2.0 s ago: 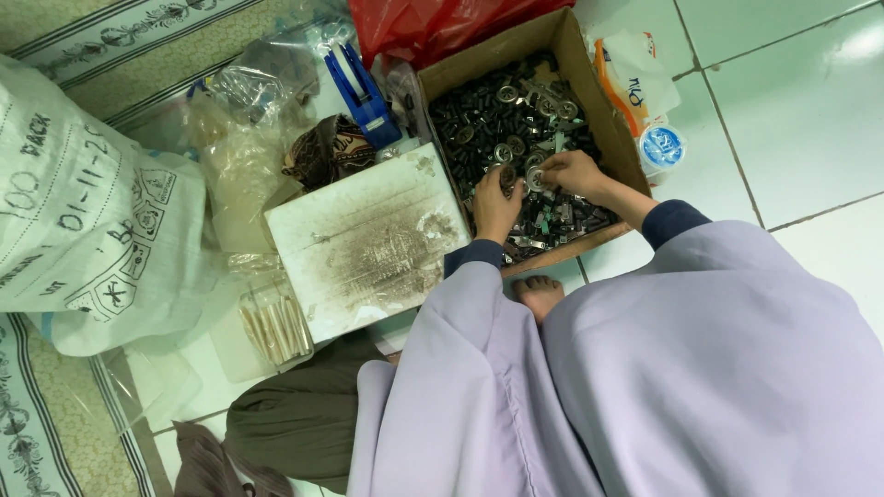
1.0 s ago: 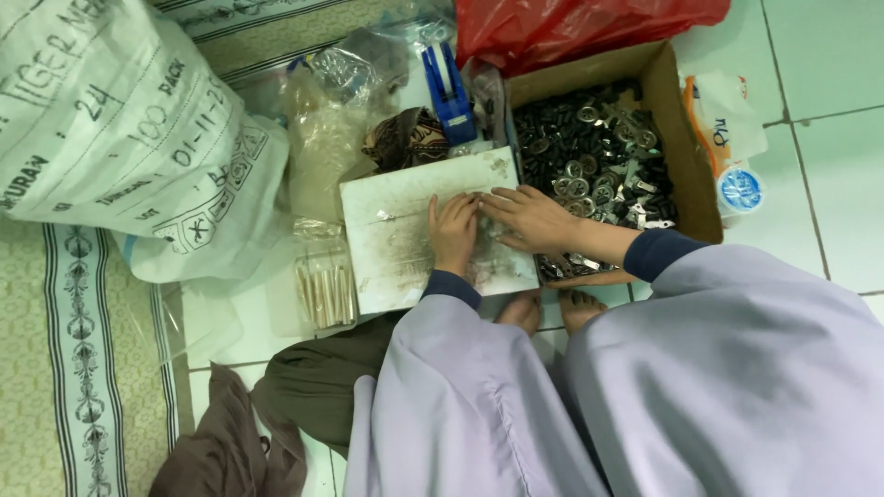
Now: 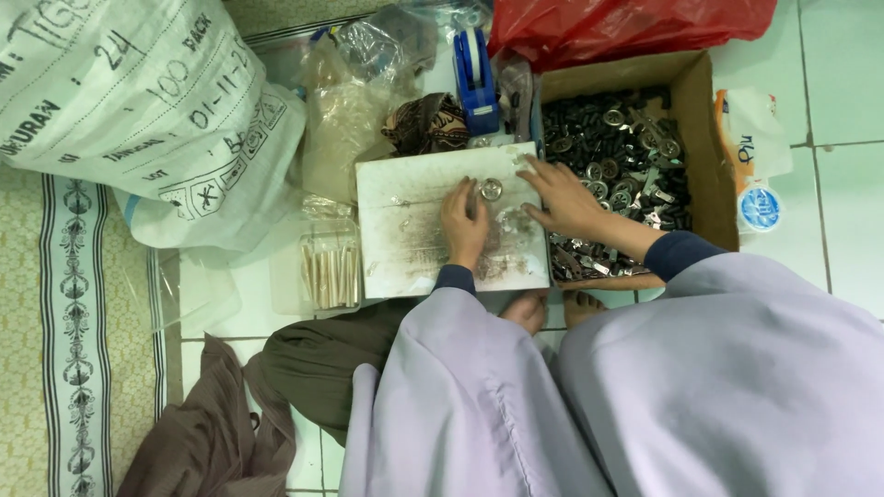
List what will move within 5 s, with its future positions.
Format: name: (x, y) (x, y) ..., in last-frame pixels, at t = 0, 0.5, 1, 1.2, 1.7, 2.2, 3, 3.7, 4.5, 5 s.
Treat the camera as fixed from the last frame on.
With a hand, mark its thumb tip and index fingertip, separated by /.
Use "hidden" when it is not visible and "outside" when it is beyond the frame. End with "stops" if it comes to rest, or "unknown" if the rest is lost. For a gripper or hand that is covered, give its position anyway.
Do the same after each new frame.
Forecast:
round silver metal disc: hidden hidden hidden hidden (594, 186) (468, 198) (468, 191) stops
left hand: (478, 198)/(473, 180) (600, 212)/(603, 173) (588, 214)/(591, 210) (591, 209)/(593, 201) (595, 192)/(601, 182) (472, 207)/(477, 199) (477, 209)/(473, 190) (532, 185)/(530, 167) (586, 218)/(590, 196) (617, 192)/(612, 180)
right hand: (521, 208)/(515, 172) (634, 235)/(621, 187) (611, 221)/(616, 188) (599, 230)/(605, 200) (604, 187)/(598, 181) (509, 238)/(493, 199) (501, 234)/(487, 200) (587, 191)/(585, 160) (604, 224)/(606, 199) (626, 185)/(625, 182)

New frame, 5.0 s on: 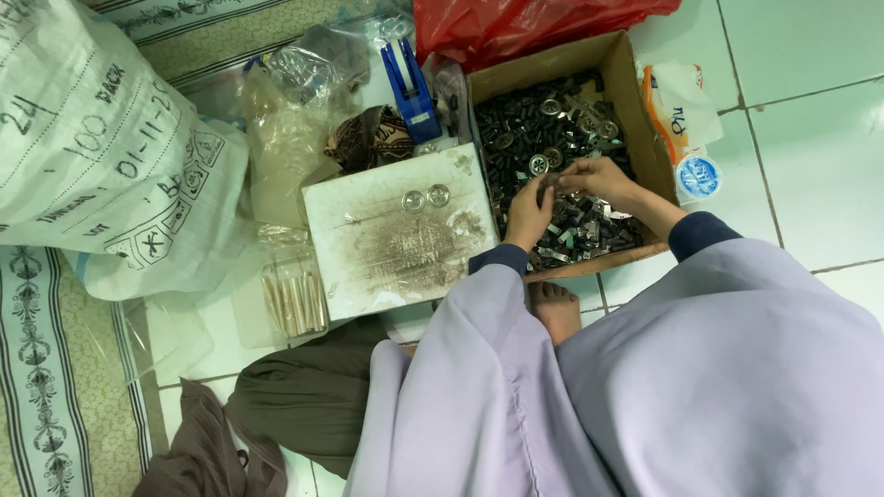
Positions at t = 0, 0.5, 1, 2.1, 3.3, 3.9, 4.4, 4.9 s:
round silver metal disc: (548, 181) (537, 163) (544, 170) (441, 200) (394, 205) (391, 203) stops
left hand: (552, 188)/(547, 176) (543, 174)/(540, 169) (544, 180)/(545, 172) (444, 210)/(429, 188) (402, 225)/(395, 205) (396, 225)/(393, 204) (538, 197)/(538, 175) (539, 218)/(535, 194)
right hand: (559, 180)/(559, 176) (551, 166)/(550, 157) (551, 178)/(554, 159) (476, 206)/(468, 190) (428, 248)/(411, 215) (436, 246)/(411, 213) (581, 218)/(558, 180) (590, 230)/(580, 204)

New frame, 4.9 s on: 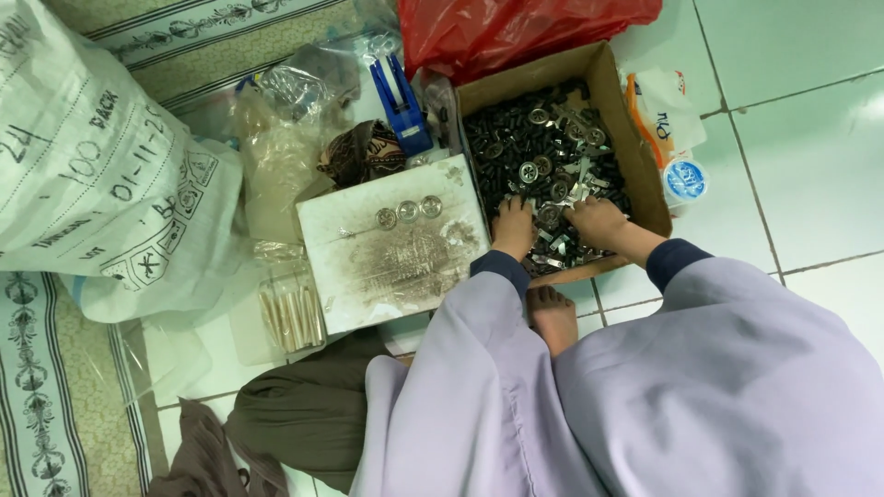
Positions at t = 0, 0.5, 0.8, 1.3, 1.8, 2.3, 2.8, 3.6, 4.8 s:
round silver metal disc: hidden hidden hidden hidden hidden (545, 186) (478, 194) (438, 226) (437, 223)
left hand: (531, 229)/(527, 206) (533, 212)/(529, 202) (532, 186)/(534, 182) (528, 227)/(528, 205) (527, 219)/(529, 193) (543, 190)/(540, 184) (473, 203)/(468, 188) (425, 245)/(408, 215) (412, 234)/(397, 209)
right hand: (583, 239)/(572, 214) (559, 203)/(557, 195) (547, 186)/(546, 183) (569, 205)/(560, 187) (541, 213)/(542, 201) (538, 194)/(549, 173) (489, 199)/(485, 192) (442, 242)/(427, 230) (425, 226)/(415, 209)

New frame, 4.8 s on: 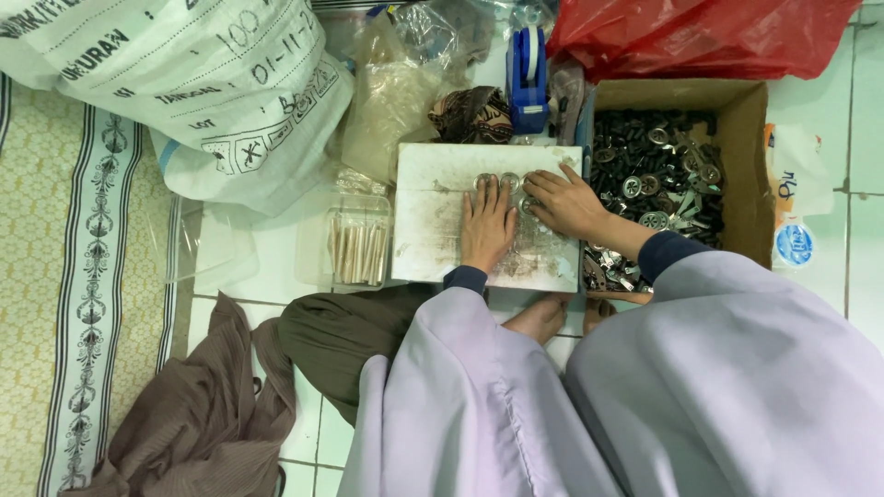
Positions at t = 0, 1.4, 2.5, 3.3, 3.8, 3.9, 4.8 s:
round silver metal disc: hidden hidden (649, 203) (525, 199) (508, 206) stops
left hand: (516, 209)/(508, 180) (593, 243)/(596, 217) (649, 206)/(636, 183) (521, 201)/(511, 188) (509, 211)/(503, 194) (508, 207)/(501, 186) (508, 202)/(504, 175)
right hand: (528, 205)/(524, 186) (621, 250)/(614, 228) (659, 206)/(651, 198) (541, 205)/(541, 178) (531, 232)/(524, 199) (532, 234)/(522, 196) (578, 196)/(582, 159)

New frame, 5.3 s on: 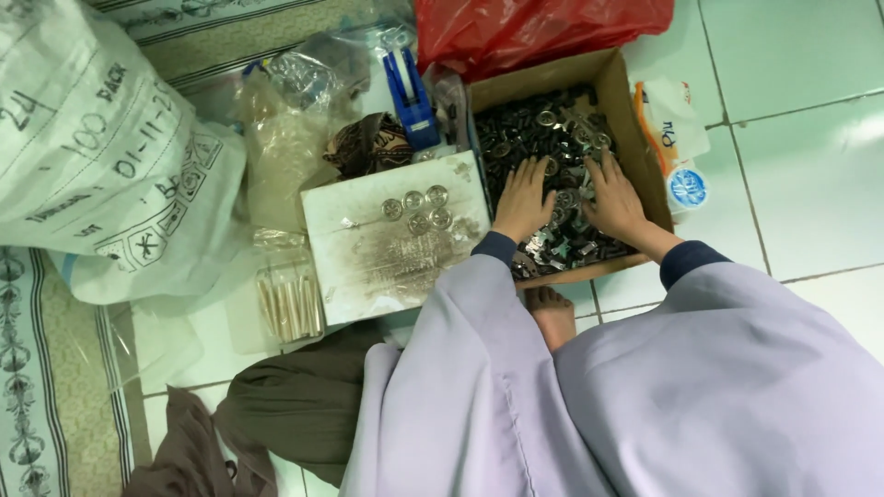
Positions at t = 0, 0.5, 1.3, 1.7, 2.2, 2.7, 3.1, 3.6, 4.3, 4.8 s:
round silver metal disc: hidden hidden (543, 186) (542, 193) (514, 174) (401, 225) (409, 226) (406, 224) stops
left hand: (554, 190)/(548, 157) (521, 222)/(519, 200) (540, 193)/(536, 182) (533, 190)/(527, 188) (509, 180)/(506, 170) (390, 236)/(394, 228) (403, 237)/(392, 225) (397, 227)/(388, 204) (403, 227)/(379, 200) (555, 190)/(554, 151)
right hand: (584, 200)/(585, 157) (554, 222)/(557, 192) (551, 191)/(551, 198) (553, 194)/(552, 188) (525, 169)/(518, 165) (434, 242)/(415, 216) (433, 235)/(417, 208) (430, 256)/(403, 229) (466, 222)/(447, 191) (584, 220)/(587, 172)

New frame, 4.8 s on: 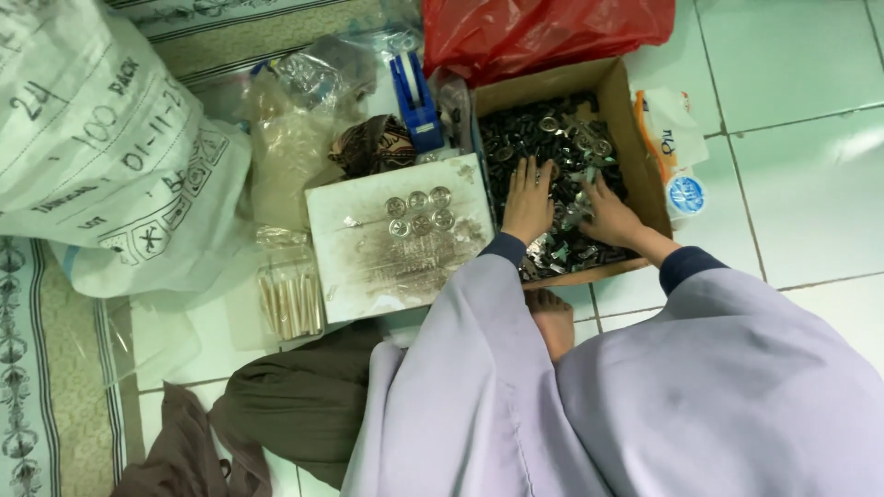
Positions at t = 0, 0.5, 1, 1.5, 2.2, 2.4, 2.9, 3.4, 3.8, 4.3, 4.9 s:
round silver metal disc: hidden hidden hidden (547, 165) (444, 244) stops
left hand: (551, 199)/(550, 161) (541, 191)/(542, 173) (538, 195)/(535, 182) (544, 170)/(541, 156) (443, 248)/(436, 243) (420, 243)/(400, 221) (417, 234)/(399, 214) (416, 233)/(406, 206) (418, 232)/(411, 206) (419, 231)/(409, 206) (497, 198)/(491, 166)
right hand: (578, 229)/(582, 183) (553, 219)/(553, 177) (557, 205)/(561, 180) (557, 162)/(552, 159) (454, 242)/(451, 241) (450, 239)/(448, 234) (447, 236)/(443, 229) (441, 242)/(424, 213) (447, 234)/(428, 212) (446, 231)/(429, 211) (528, 202)/(523, 171)

